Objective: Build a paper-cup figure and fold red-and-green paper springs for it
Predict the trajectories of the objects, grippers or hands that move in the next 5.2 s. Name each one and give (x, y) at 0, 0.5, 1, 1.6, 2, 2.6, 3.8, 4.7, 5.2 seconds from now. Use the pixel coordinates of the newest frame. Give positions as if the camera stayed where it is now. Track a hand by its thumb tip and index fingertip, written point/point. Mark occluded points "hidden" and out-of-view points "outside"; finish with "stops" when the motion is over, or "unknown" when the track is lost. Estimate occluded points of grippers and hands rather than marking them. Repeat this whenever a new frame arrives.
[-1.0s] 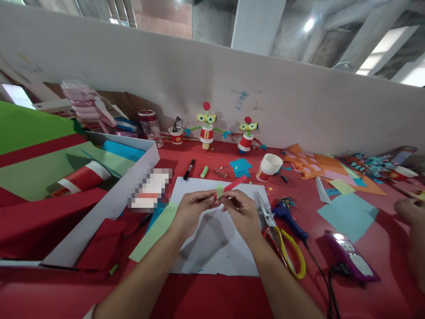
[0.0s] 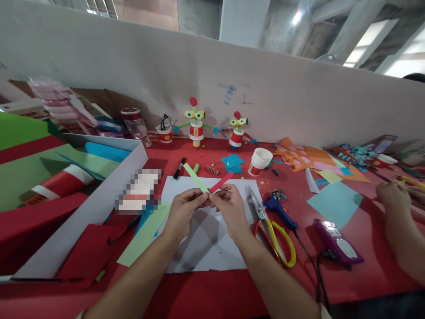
left hand: (210, 195)/(208, 196) (210, 194)/(207, 194) (212, 196)/(210, 193) (209, 198)/(207, 198) (210, 201)/(209, 196) (208, 196)/(205, 185) (204, 191)/(203, 189) (208, 194)/(208, 193) (211, 198)/(210, 194)
right hand: (211, 194)/(218, 191) (210, 196)/(211, 195) (211, 195)/(210, 192) (213, 190)/(211, 196) (209, 199)/(212, 199) (211, 195)/(211, 191) (213, 192)/(214, 193) (211, 194)/(209, 195) (211, 193)/(213, 195)

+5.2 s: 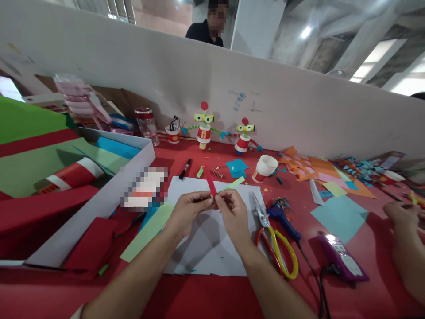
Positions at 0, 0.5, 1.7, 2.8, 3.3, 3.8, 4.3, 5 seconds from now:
left hand: (217, 201)/(216, 196) (213, 197)/(212, 195) (213, 200)/(212, 198) (209, 193)/(206, 190) (217, 207)/(215, 202) (216, 199)/(213, 191) (213, 196)/(210, 192) (212, 195)/(209, 193)
right hand: (217, 196)/(219, 198) (212, 200)/(215, 200) (209, 204)/(209, 195) (231, 190)/(237, 179) (217, 198)/(218, 205) (219, 195)/(217, 197) (218, 195)/(215, 198) (219, 200)/(211, 203)

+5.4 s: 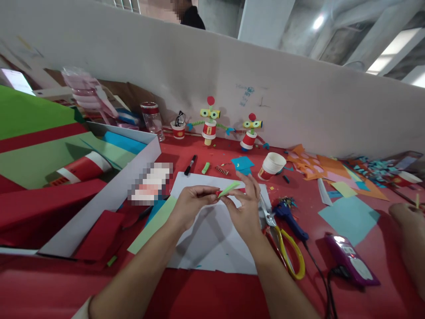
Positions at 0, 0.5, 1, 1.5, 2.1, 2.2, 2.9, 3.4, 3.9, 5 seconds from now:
left hand: (220, 197)/(219, 190) (222, 202)/(221, 194) (220, 201)/(221, 195) (220, 195)/(218, 188) (219, 195)/(215, 186) (219, 195)/(215, 188) (217, 195)/(204, 187) (221, 197)/(214, 190) (220, 194)/(216, 192) (220, 192)/(220, 186)
right hand: (222, 195)/(221, 196) (223, 197)/(224, 198) (223, 197)/(224, 196) (222, 195)/(221, 198) (221, 195)/(220, 200) (221, 195)/(219, 199) (216, 197)/(212, 191) (220, 195)/(215, 188) (222, 195)/(219, 185) (222, 193)/(222, 191)

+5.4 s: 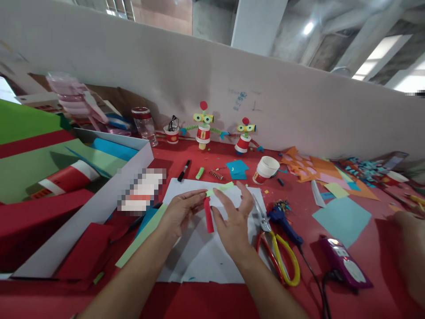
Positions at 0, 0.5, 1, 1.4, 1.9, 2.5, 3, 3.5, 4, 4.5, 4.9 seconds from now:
left hand: (206, 194)/(206, 190) (209, 198)/(209, 192) (212, 200)/(212, 191) (213, 200)/(213, 194) (208, 199)/(208, 194) (210, 201)/(211, 195) (213, 207)/(216, 196) (215, 210)/(216, 203) (213, 207)/(214, 200) (212, 204)/(211, 196) (206, 202)/(198, 195)
right hand: (220, 206)/(216, 192) (219, 205)/(214, 193) (222, 200)/(226, 195) (223, 200)/(228, 193) (217, 207)/(207, 205) (220, 203)/(213, 204) (217, 203)/(219, 204) (216, 204)/(218, 204) (215, 205)/(216, 206) (215, 206)/(213, 201) (212, 206)/(211, 201)

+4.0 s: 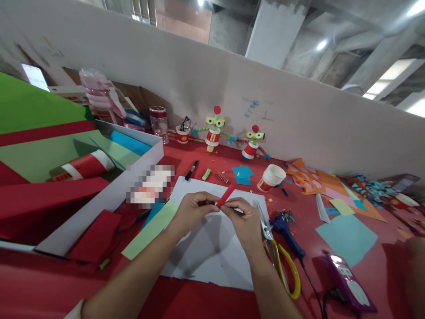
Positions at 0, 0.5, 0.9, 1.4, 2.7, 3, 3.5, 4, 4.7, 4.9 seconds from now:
red-and-green folded paper strips: (221, 202) (218, 201) (215, 201) (221, 202) (221, 204) (215, 208) (216, 209) (217, 209) (217, 208) (215, 203)
left hand: (220, 209)/(221, 202) (219, 205)/(218, 197) (213, 203)/(206, 195) (217, 206)/(214, 198) (223, 205)/(219, 203) (217, 205)/(217, 204) (216, 211)/(218, 210) (217, 212)/(217, 210) (218, 210)/(217, 207) (218, 203)/(214, 202)
right hand: (221, 206)/(222, 207) (221, 207)/(219, 203) (218, 208)/(218, 202) (221, 207)/(219, 199) (223, 207)/(222, 199) (218, 214)/(218, 198) (216, 211)/(216, 205) (217, 211)/(216, 205) (217, 210)/(216, 201) (230, 207)/(232, 202)

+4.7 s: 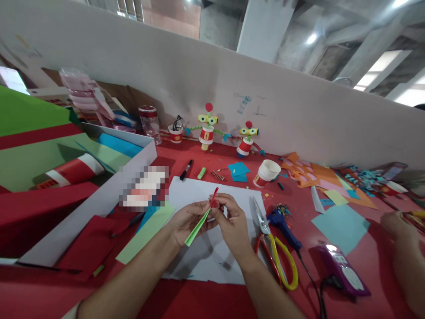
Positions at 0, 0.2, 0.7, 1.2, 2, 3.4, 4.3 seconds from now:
red-and-green folded paper strips: (212, 206) (211, 201) (214, 200) (217, 201) (213, 199) (215, 196) (217, 197)
left hand: (213, 208)/(212, 205) (213, 201)/(209, 200) (217, 202)/(213, 199) (217, 202)/(217, 195) (213, 198)/(212, 195) (214, 200)/(212, 194) (217, 203)/(213, 194)
right hand: (212, 208)/(211, 199) (225, 204)/(227, 199) (216, 201)/(214, 199) (219, 200)/(218, 204) (222, 204)/(214, 201) (219, 201)/(218, 201) (218, 200)/(219, 202)

